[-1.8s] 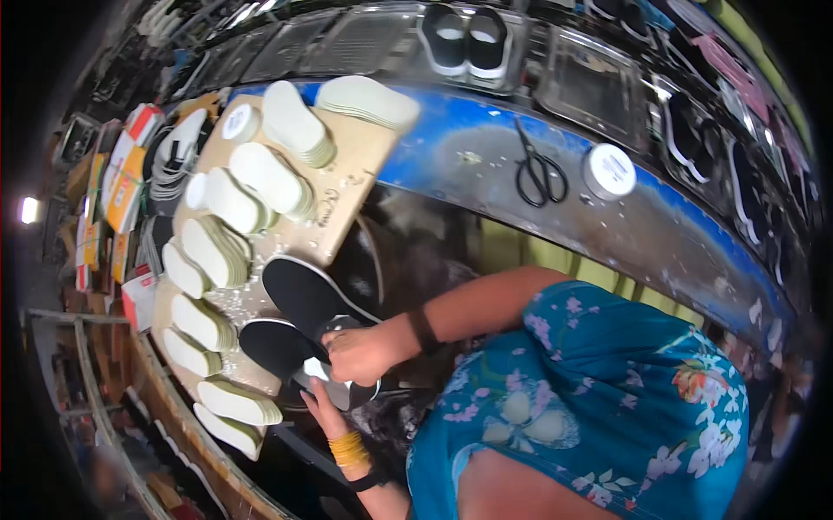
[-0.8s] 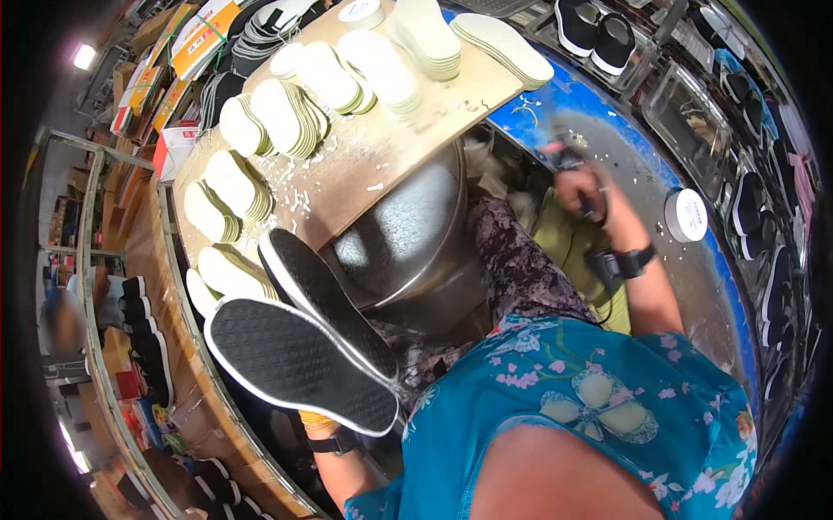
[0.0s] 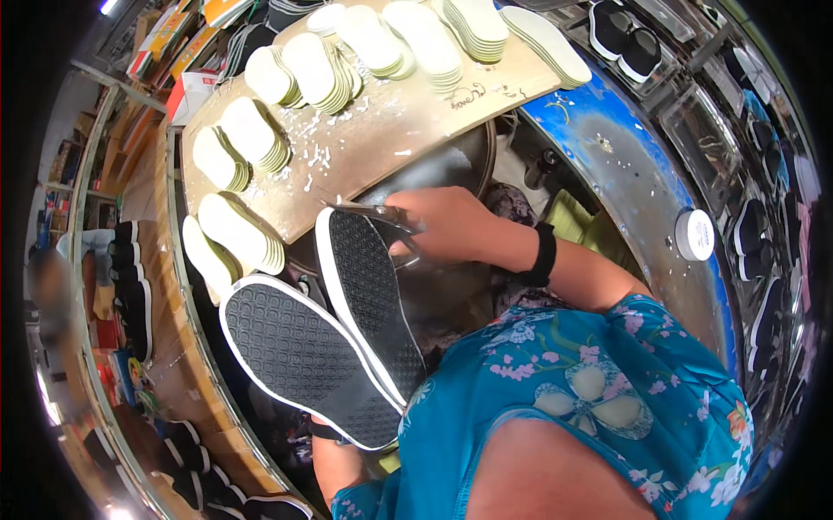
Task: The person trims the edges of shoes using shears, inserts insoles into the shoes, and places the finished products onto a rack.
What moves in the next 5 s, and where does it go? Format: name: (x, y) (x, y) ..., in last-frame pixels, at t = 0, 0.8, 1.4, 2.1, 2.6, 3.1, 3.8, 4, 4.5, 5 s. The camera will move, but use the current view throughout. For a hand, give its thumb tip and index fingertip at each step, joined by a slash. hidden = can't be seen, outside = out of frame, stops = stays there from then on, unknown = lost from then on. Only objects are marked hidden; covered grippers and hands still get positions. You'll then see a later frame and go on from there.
black-handled shears: (384, 218) (367, 231) (441, 199) (436, 180) (512, 178) (634, 184) (646, 192) stops
black slip-on shoe: (310, 361) (344, 332) (313, 287) (384, 231) (335, 217) (364, 213) (362, 224) stops
black slip-on shoe: (370, 302) (415, 311) (382, 239) (449, 203) (423, 184) (414, 178) stops
white and green insole: (370, 38) (370, 38) (370, 38) (370, 38) (370, 38) (370, 38) (353, 34) (298, 17) (302, 344) (370, 301)
white and green insole: (422, 42) (422, 42) (422, 42) (422, 42) (422, 42) (422, 42) (408, 38) (409, 40) (523, 185) (439, 262)
left hand: (300, 343)/(310, 329) (327, 360)/(336, 345) (324, 330)/(332, 316) (366, 233)/(369, 225) (311, 262)/(304, 235) (334, 230)/(327, 210) (356, 61)/(342, 61) (271, 45)/(266, 56) (230, 382)/(234, 370) (394, 373)/(376, 350)
right hand: (394, 251)/(392, 218) (397, 252)/(382, 219) (431, 217)/(427, 206) (443, 209)/(438, 191) (503, 180)/(494, 151) (634, 174)/(636, 157) (428, 84)/(430, 82) (434, 78)/(434, 77) (640, 146)/(618, 127) (476, 345)/(453, 335)

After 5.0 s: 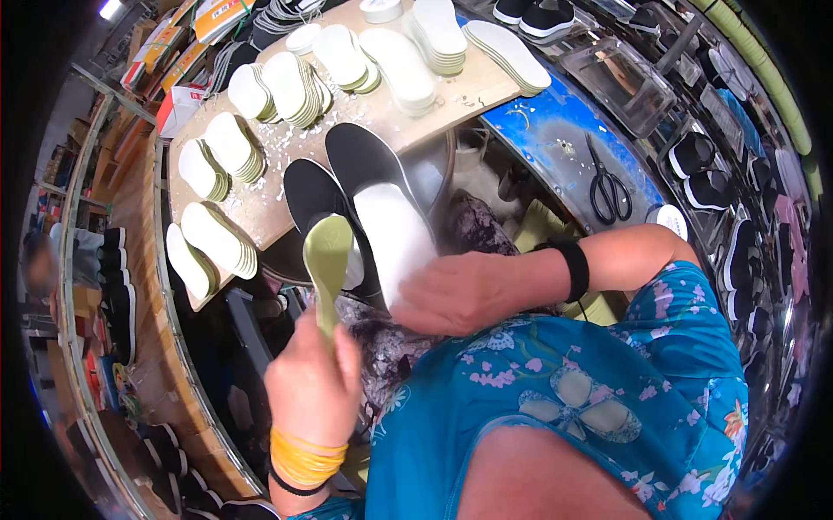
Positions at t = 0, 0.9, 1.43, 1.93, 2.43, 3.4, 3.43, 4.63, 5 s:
black slip-on shoe: (323, 214) (323, 214) (332, 222) (318, 221) (324, 224) (94, 227) (118, 184) hidden hidden
black slip-on shoe: (374, 182) (374, 182) (353, 146) (353, 169) (366, 178) hidden hidden hidden hidden
white and green insole: (327, 266) (339, 246) (347, 252) (330, 242) (354, 279) hidden hidden hidden hidden
white and green insole: (396, 244) (391, 215) (374, 160) (381, 199) (376, 201) hidden hidden hidden hidden
black slip-on shoe: (512, 9) (512, 9) (512, 9) (512, 9) (512, 9) (512, 9) (512, 9) (306, 166) (318, 243)
black slip-on shoe: (547, 17) (547, 17) (547, 17) (547, 17) (547, 17) (547, 17) (547, 17) (353, 151) (359, 209)
left hand: (352, 342)/(335, 319) (346, 293)/(346, 266) (354, 277)/(349, 258) (391, 268)/(380, 269) (364, 212)/(359, 248) (109, 210)/(112, 205) (120, 200)/(122, 198) (269, 200)/(283, 189) (292, 255)/(291, 263)
right hand: (434, 320)/(410, 307) (442, 274)/(421, 267) (408, 180)/(387, 176) (412, 246)/(397, 239) (391, 249)/(392, 245) (425, 84)/(421, 83) (431, 73)/(426, 72) (357, 239)/(371, 230) (488, 191)/(482, 171)

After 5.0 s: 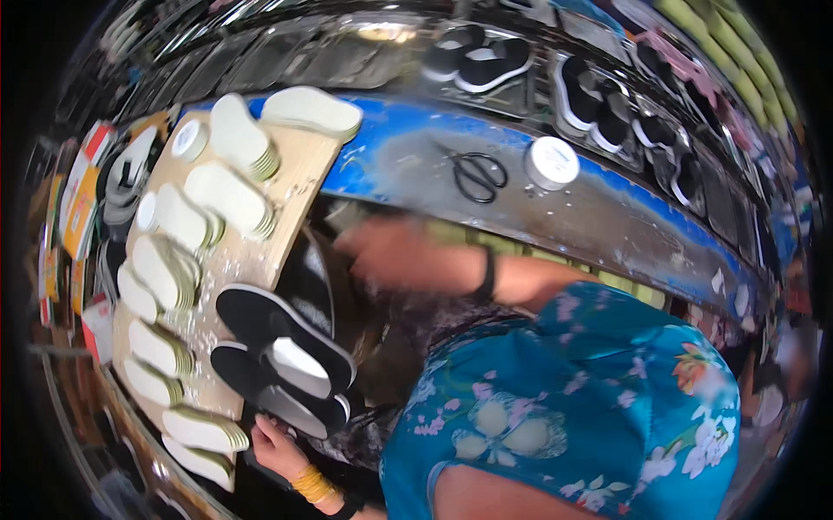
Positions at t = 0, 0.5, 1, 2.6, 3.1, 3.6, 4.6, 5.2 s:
black-handled shears: (471, 172) (471, 172) (279, 384) (477, 178) (492, 182) stops
black slip-on shoe: (276, 389) (240, 375) hidden hidden (278, 393) (271, 400) stops
white and green insole: (243, 133) (243, 133) (243, 133) (243, 133) (243, 133) (241, 136) (133, 233) (306, 411)
white and green insole: (312, 110) (312, 110) (312, 110) (312, 110) (312, 110) (313, 117) (333, 69) (319, 398)
left hand: (264, 414)/(269, 415) (282, 385)/(286, 395) unknown
right hand: (372, 270)/(356, 255) (491, 156)/(488, 121) (306, 398)/(293, 378) (414, 218)/(408, 191) (332, 258)/(318, 243) (365, 130)/(353, 130) (402, 56)/(385, 38) (380, 452)/(356, 459)

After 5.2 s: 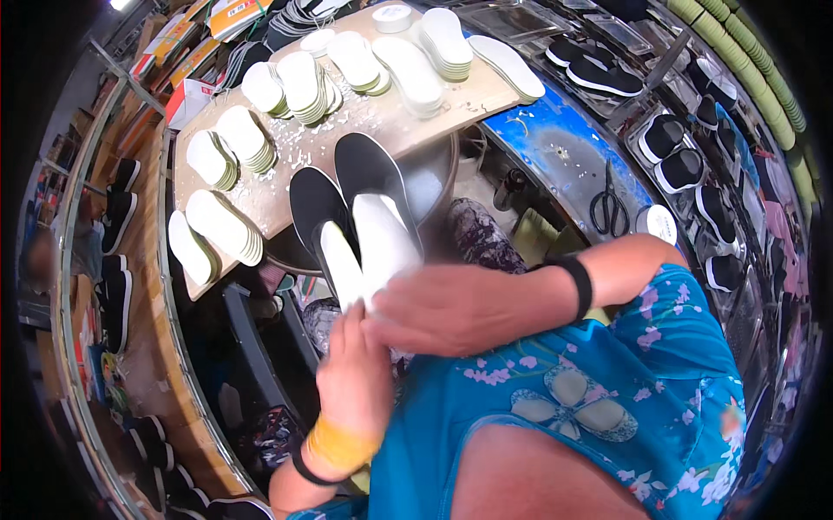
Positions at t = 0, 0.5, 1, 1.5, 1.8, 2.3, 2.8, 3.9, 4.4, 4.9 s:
black slip-on shoe: (323, 227) (314, 224) (310, 223) (148, 382) (122, 340) hidden hidden hidden hidden hidden
black slip-on shoe: (374, 192) (365, 189) (362, 193) (123, 347) (115, 317) hidden hidden hidden hidden hidden
white and green insole: (342, 266) (329, 242) hidden hidden hidden hidden hidden hidden hidden hidden
white and green insole: (384, 247) (371, 212) (366, 215) (121, 359) hidden hidden hidden hidden hidden hidden
black slip-on shoe: (575, 53) (575, 53) (575, 53) (575, 53) (575, 53) (575, 53) (538, 25) (308, 224) (299, 204) (309, 193)
black slip-on shoe: (605, 75) (605, 75) (605, 75) (605, 75) (605, 75) (605, 75) (573, 45) (376, 189) stops
left hand: (367, 344)/(358, 316) (346, 298)/(345, 271) (356, 226)/(349, 238) (131, 366)/(136, 376) (128, 353)/(135, 361) (120, 379)/(123, 374) (363, 268)/(365, 262) (309, 264)/(322, 248) (307, 249)/(319, 234) (306, 254)/(317, 235)
right hand: (412, 326)/(390, 312) (393, 251)/(394, 248) (389, 255)/(393, 258) (381, 193)/(374, 188) (355, 216)/(349, 211) (375, 147)/(365, 141) (503, 33)/(508, 36) (360, 234)/(349, 214) (355, 249)/(353, 242) (402, 146)/(408, 148)

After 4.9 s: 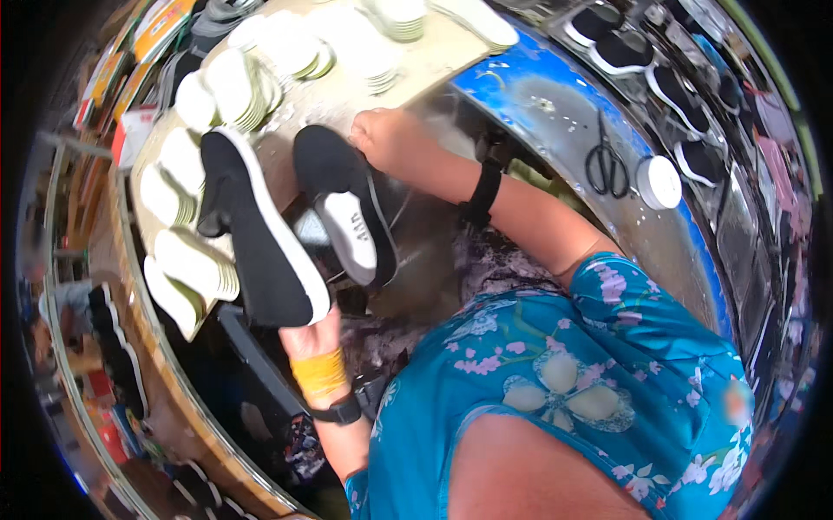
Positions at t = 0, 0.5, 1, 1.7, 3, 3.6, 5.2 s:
black-handled shears: (605, 161) (605, 161) (596, 161) (365, 221) (370, 277) (388, 263) (431, 151)
black slip-on shoe: (260, 231) (270, 250) (277, 229) (295, 346) (249, 355) (283, 299) hidden
black slip-on shoe: (344, 205) (344, 205) (343, 204) (262, 275) (264, 284) (268, 251) hidden
left hand: (279, 290)/(285, 264) (274, 277)/(265, 284) (313, 243)/(299, 245) (285, 340)/(275, 318) (324, 327)/(311, 307) (316, 301)/(295, 287) (265, 358)/(253, 351)
right hand: (355, 142)/(363, 141) (457, 136)/(465, 138) (603, 172)/(615, 153) (395, 248)/(372, 205) (404, 299)/(375, 265) (406, 290)/(378, 251) (444, 158)/(434, 133)

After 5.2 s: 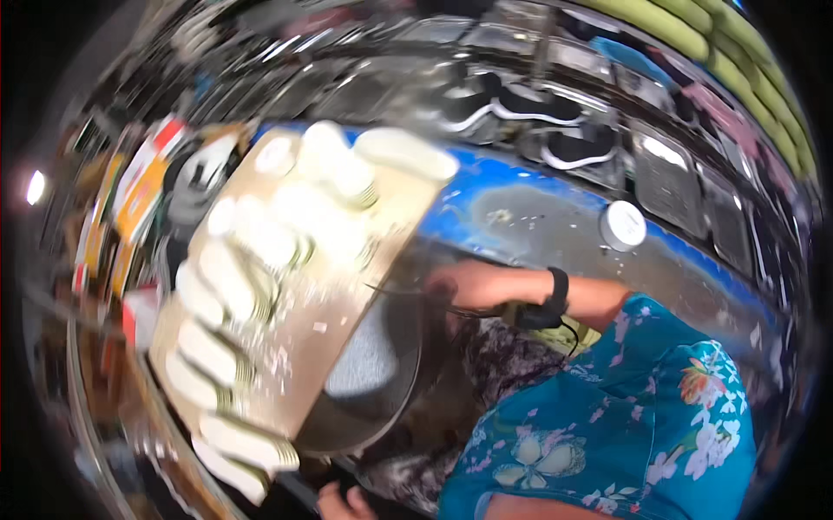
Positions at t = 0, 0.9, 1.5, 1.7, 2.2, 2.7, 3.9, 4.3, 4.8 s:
black-handled shears: (436, 292) (451, 112) (455, 48) (474, 38) (387, 467) (426, 343) (380, 435) (474, 278) (528, 239)
black slip-on shoe: (449, 88) (435, 85) (438, 73) (414, 74) (327, 415) (315, 406) (394, 480) (348, 491) (339, 474)
black slip-on shoe: (469, 107) (480, 88) (478, 84) (481, 86) (361, 374) (366, 379) (365, 422) (358, 432) (346, 418)
left hand: (344, 496)/(331, 492) (424, 422)/(408, 418) (433, 405)/(416, 405) (421, 398)/(410, 397) (336, 431)/(328, 426) (353, 405)/(347, 421) (353, 515)/(349, 493) (357, 508)/(354, 484) (363, 493)/(361, 468)
right hand: (451, 301)/(435, 280) (429, 83)/(431, 79) (442, 56)/(455, 40) (443, 52)/(454, 28) (412, 445)/(372, 452) (441, 372)/(424, 344) (417, 453)/(392, 428) (470, 289)/(469, 271) (518, 248)/(514, 226)

